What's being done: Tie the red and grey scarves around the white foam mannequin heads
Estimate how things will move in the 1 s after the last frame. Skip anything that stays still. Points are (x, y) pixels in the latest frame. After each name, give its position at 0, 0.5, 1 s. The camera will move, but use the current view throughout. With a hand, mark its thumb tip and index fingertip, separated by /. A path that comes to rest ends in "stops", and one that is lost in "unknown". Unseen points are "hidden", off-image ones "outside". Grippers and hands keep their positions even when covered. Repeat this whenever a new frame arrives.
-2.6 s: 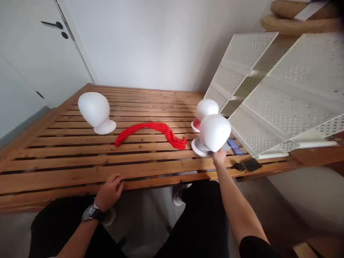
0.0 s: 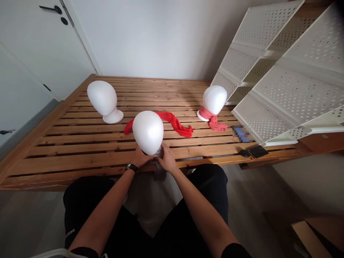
right hand: (158, 157)/(161, 143) (156, 164)/(157, 163) (153, 169)/(155, 169)

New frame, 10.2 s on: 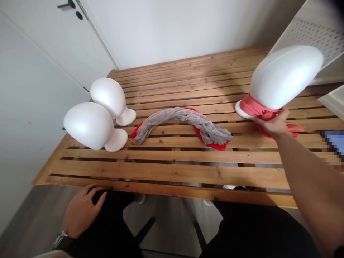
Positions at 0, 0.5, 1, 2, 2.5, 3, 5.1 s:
white foam mannequin head: (281, 80) hidden hidden (149, 166) (160, 163) stops
coral red scarf: (262, 114) hidden hidden (154, 199) (157, 187) (159, 184) (172, 114)
left hand: (105, 194)/(102, 189) (105, 193)/(103, 189) (131, 204)/(130, 185) (163, 179)/(158, 164) (157, 189)/(152, 179) unknown

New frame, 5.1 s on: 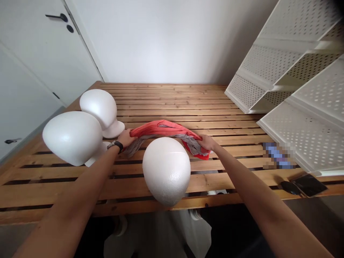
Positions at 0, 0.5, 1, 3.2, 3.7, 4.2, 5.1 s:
white foam mannequin head: (167, 171) (126, 186) (66, 210) hidden (40, 198) (35, 196) (35, 196)

